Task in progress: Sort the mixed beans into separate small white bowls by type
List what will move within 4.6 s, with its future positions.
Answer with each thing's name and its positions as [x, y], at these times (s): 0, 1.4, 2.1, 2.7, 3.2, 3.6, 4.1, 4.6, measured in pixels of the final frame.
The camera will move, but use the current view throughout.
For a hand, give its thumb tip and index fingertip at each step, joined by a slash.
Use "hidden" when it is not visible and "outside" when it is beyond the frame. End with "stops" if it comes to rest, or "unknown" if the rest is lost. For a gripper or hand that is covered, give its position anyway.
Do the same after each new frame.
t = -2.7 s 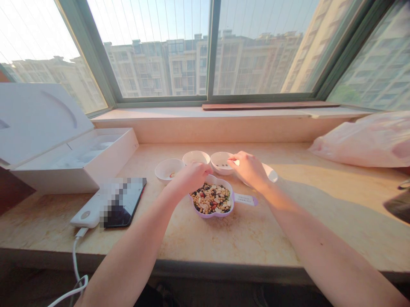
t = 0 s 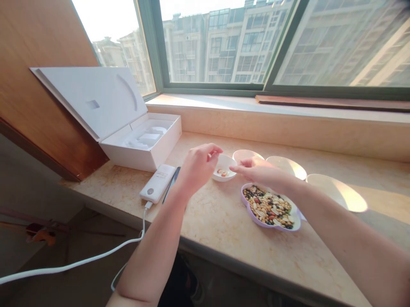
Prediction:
left hand: [217, 153]/[223, 155] [260, 179]/[259, 183] [264, 181]/[260, 186] [261, 168]/[266, 170] [270, 191]/[269, 197] [284, 185]/[282, 173] [258, 167]/[262, 171] [221, 169]/[224, 171]

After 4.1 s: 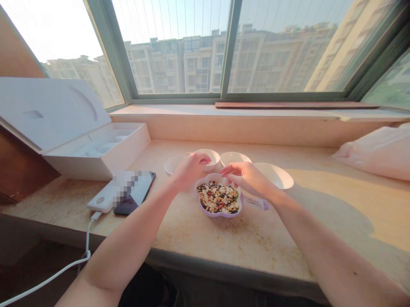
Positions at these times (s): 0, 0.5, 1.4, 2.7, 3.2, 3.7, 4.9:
small dark bean: hidden hidden hidden hidden [221, 175] [219, 170] [238, 163]
left hand: [207, 162]/[211, 166] [181, 170]/[184, 171] [185, 161]/[190, 162] [212, 185]/[217, 189] [218, 176]/[225, 176] [220, 171]/[224, 169] [217, 188]/[221, 195]
right hand: [224, 178]/[219, 177] [225, 189]/[211, 188] [227, 170]/[222, 170] [240, 162]/[236, 162] [243, 158]/[237, 156] [220, 169]/[219, 180] [239, 162]/[237, 161]

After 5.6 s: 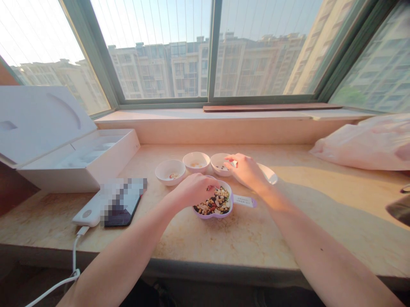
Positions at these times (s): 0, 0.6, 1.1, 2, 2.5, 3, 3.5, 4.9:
small dark bean: [215, 188] [212, 173] [221, 165] hidden hidden hidden hidden hidden
small dark bean: hidden hidden hidden [215, 186] [212, 173] [211, 175] [224, 163] hidden
left hand: [211, 189]/[218, 193] [210, 173]/[215, 172] [205, 187]/[212, 190] [208, 188]/[217, 191] [211, 173]/[219, 164] [211, 176]/[219, 167] [203, 185]/[213, 187] [206, 177]/[210, 181]
right hand: [226, 164]/[224, 162] [211, 176]/[212, 181] [221, 165]/[221, 169] [229, 161]/[226, 158] [213, 176]/[209, 178] [211, 175]/[214, 183] [225, 164]/[223, 163] [227, 163]/[227, 163]

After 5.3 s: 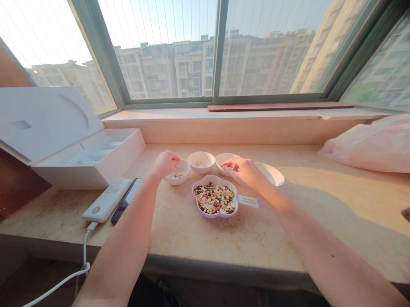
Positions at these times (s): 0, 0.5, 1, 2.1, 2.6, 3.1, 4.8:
small dark bean: hidden hidden [206, 192] [204, 189] [216, 171] [216, 169] [229, 161]
left hand: [175, 164]/[181, 164] [174, 172]/[176, 176] [180, 167]/[179, 173] [182, 166]/[182, 172] [215, 174]/[217, 173] [212, 167]/[214, 170] unknown
right hand: [225, 168]/[222, 169] [210, 204]/[203, 199] [212, 199]/[204, 199] [213, 193]/[205, 196] [214, 170]/[214, 165] [216, 170]/[213, 167] [232, 162]/[228, 163]

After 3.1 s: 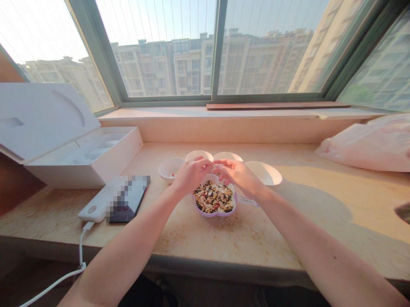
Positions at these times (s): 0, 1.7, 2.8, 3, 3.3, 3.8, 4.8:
small dark bean: [214, 168] [227, 160] hidden hidden hidden hidden hidden
small dark bean: hidden hidden [220, 194] [216, 181] [220, 174] [216, 170] [228, 162]
right hand: [215, 169]/[211, 165] [230, 161]/[226, 162] [228, 164]/[225, 165] [226, 166]/[222, 165] [217, 175]/[215, 182] [217, 169]/[219, 176] [229, 165]/[227, 165]

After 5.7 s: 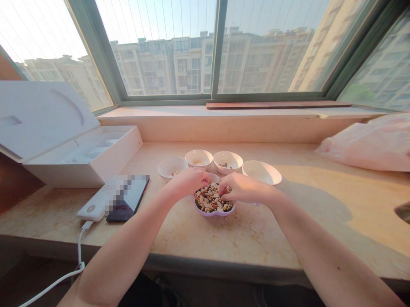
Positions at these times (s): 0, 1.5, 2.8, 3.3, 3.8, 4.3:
pale bean: hidden hidden [211, 196] [186, 161] hidden hidden
left hand: [206, 183]/[205, 189] [211, 176]/[213, 180] [206, 196]/[212, 200] [182, 163]/[186, 165] [178, 172]/[177, 172] [177, 165]/[177, 167]
right hand: [224, 200]/[223, 201] [212, 177]/[214, 185] [230, 161]/[230, 159] [219, 185]/[210, 185] [210, 197]/[204, 200] [210, 192]/[207, 195]

